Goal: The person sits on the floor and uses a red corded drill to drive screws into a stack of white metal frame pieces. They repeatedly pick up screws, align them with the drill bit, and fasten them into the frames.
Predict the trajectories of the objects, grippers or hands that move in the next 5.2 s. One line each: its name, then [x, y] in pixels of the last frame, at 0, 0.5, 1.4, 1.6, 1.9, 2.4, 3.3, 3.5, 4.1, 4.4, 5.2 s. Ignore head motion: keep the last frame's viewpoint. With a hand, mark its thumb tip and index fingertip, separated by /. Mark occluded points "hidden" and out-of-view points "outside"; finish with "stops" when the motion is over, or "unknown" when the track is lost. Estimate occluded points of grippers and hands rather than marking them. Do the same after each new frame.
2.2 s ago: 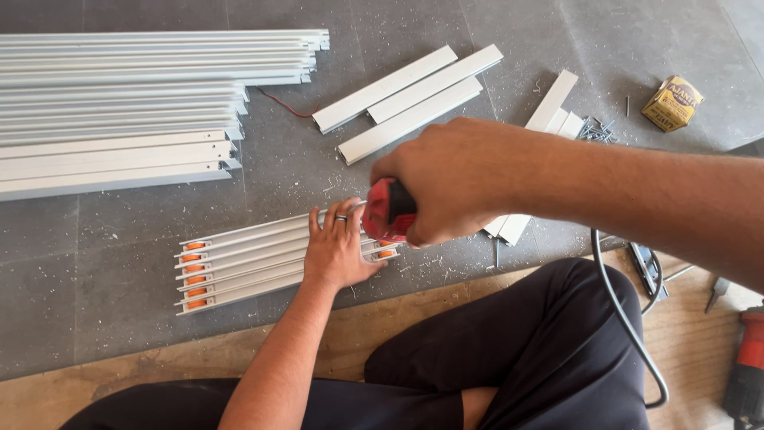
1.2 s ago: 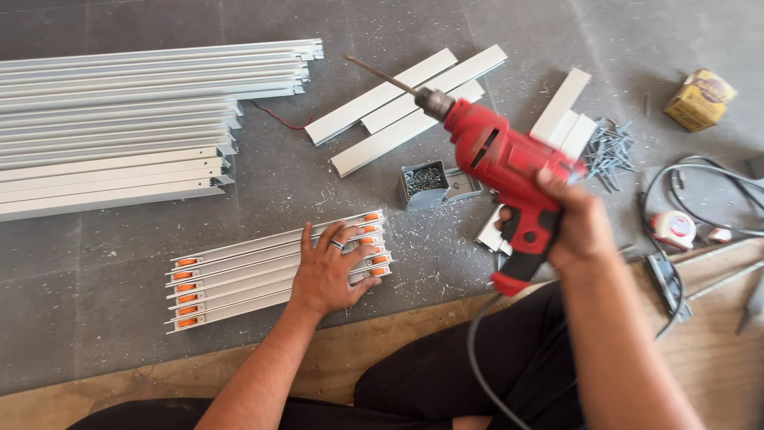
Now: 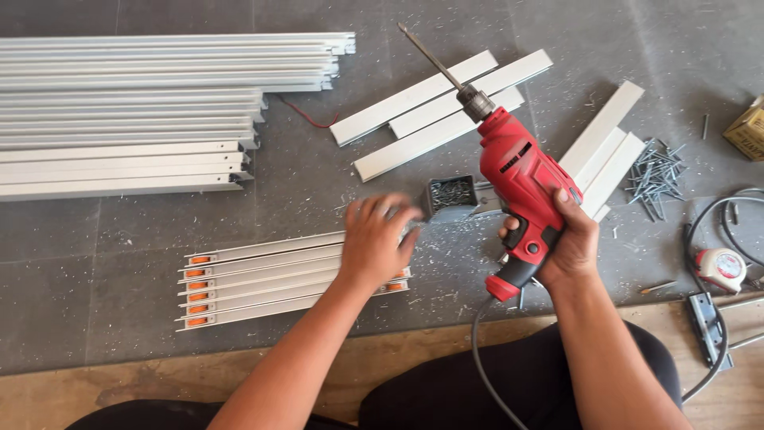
red corded drill: [523, 177] [518, 162] [449, 233] [460, 235] [503, 247] [496, 210] [447, 215] [442, 217] [435, 218] [433, 216] [388, 221]
small metal screw: hidden hidden [259, 203] [278, 218] [320, 235] hidden hidden hidden hidden hidden hidden
left hand: [416, 233]/[415, 216] [433, 189]/[434, 190] [254, 198]/[265, 206] [275, 210]/[280, 215] [321, 228]/[324, 233] [391, 295]/[371, 214] [392, 293]/[386, 237] stops
right hand: [561, 192]/[530, 174] [562, 181]/[522, 170] [473, 246]/[456, 211] [490, 257]/[472, 210] [534, 282]/[519, 216] [493, 251]/[483, 167] [459, 258]/[444, 187] [453, 262]/[439, 191] [450, 264]/[434, 197] [447, 265]/[430, 197] [399, 272]/[403, 212]

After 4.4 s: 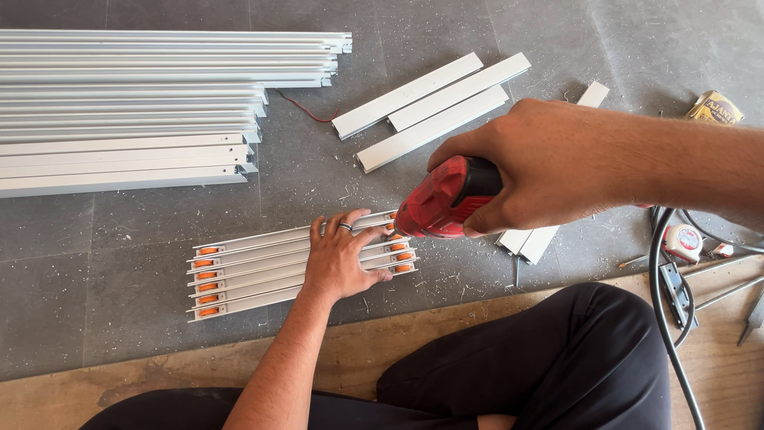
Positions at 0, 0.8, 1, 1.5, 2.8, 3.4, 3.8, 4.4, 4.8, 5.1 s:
red corded drill: [448, 198] [409, 203] [405, 209] [406, 208] [404, 212] stops
right hand: [466, 240]/[441, 182] [426, 247]/[420, 196] [430, 248]/[417, 200] [435, 248]/[414, 199] [439, 250]/[413, 206] [442, 249]/[421, 211] [443, 250]/[415, 208] [444, 254]/[414, 205] [446, 247]/[411, 204] [444, 245]/[410, 202]

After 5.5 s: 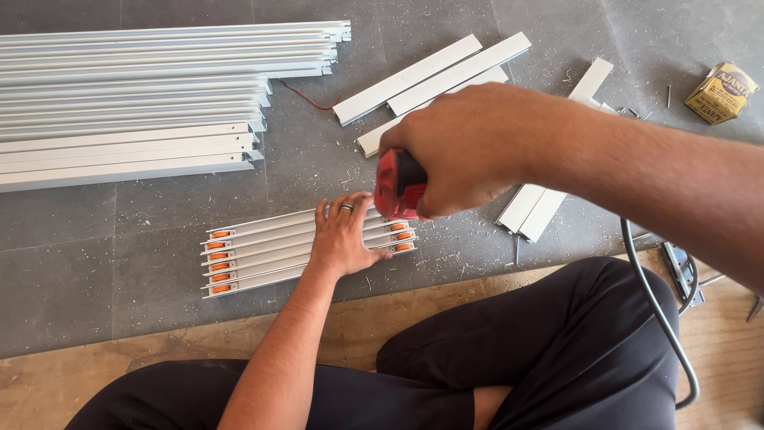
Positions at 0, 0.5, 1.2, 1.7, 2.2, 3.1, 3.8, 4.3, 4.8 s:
red corded drill: [399, 184] [398, 185] [400, 186] [400, 187] [401, 189] [398, 194] [501, 162] [473, 165] [457, 182]
left hand: [391, 262]/[370, 195] [390, 262]/[369, 195] [388, 262]/[369, 197] [388, 261]/[368, 196] [388, 261]/[368, 197] [388, 263]/[368, 198] [365, 183]/[344, 156] [312, 139]/[312, 139] [293, 143]/[301, 142]
right hand: [437, 216]/[407, 180] [436, 215]/[403, 174] [439, 216]/[405, 176] [435, 217]/[403, 178] [437, 217]/[405, 181] [424, 222]/[402, 200] [533, 172]/[509, 163] [497, 169]/[477, 165] [477, 188]/[460, 181]

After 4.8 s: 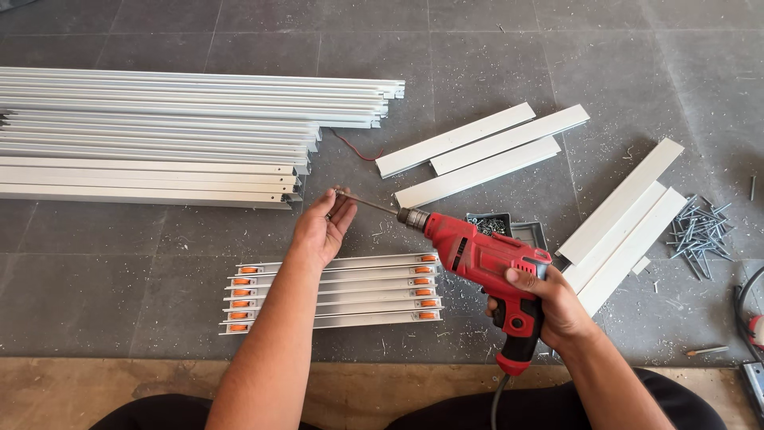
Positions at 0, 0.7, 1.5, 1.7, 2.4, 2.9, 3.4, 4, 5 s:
red corded drill: [487, 259] [592, 230] [512, 234] [505, 235] [490, 242] [488, 242] [461, 244] [430, 253] [436, 248]
small metal screw: [335, 191] [380, 233] [408, 272] [408, 271] hidden hidden hidden hidden hidden
left hand: [330, 191]/[338, 191] [405, 261]/[387, 207] [418, 334]/[425, 260] stops
right hand: [507, 271]/[492, 256] [619, 262]/[610, 203] [520, 271]/[511, 204] [511, 274]/[501, 205] [490, 288]/[490, 230] [507, 286]/[489, 222] [468, 295]/[468, 235] [452, 304]/[441, 242] [462, 300]/[441, 237]

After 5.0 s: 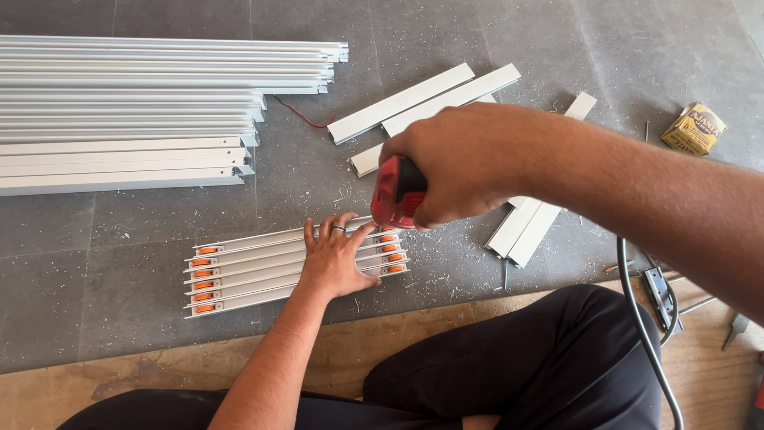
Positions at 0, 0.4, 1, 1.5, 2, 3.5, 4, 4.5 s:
red corded drill: [398, 192] [397, 192] [395, 187] [392, 211] [513, 154] [471, 207] [458, 214] [452, 214]
small metal screw: hidden hidden hidden hidden hidden [302, 148] [283, 163] [284, 172]
left hand: [376, 292]/[374, 225] [377, 292]/[373, 225] [375, 292]/[370, 225] [374, 289]/[368, 225] [374, 287]/[362, 211] [306, 156]/[304, 147] [280, 170]/[283, 164] [292, 188]/[296, 182]
right hand: [427, 234]/[400, 183] [430, 227]/[405, 183] [429, 227]/[406, 185] [428, 236]/[390, 211] [535, 184]/[516, 125] [501, 213]/[474, 205] [485, 218]/[461, 203] [480, 223]/[457, 206]

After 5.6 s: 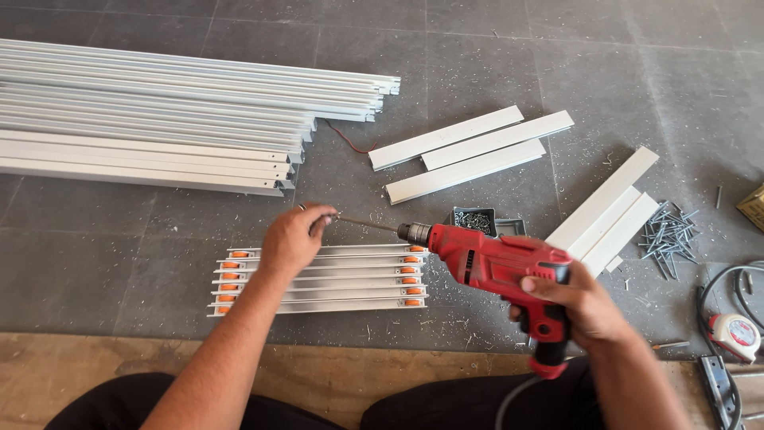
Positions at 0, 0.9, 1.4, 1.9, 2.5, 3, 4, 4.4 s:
red corded drill: [499, 265] [511, 211] [486, 216] [481, 215] [443, 204] stops
left hand: [330, 220]/[335, 210] [425, 288]/[426, 244] [427, 289]/[428, 242] [429, 291]/[430, 239] [415, 315]/[415, 234] [414, 315]/[418, 235] unknown
right hand: [524, 287]/[508, 246] [512, 243]/[517, 184] [486, 255]/[485, 199] [490, 257]/[483, 203] [469, 246]/[464, 204] [469, 248]/[459, 190] [475, 244]/[457, 194] [478, 243]/[459, 193]

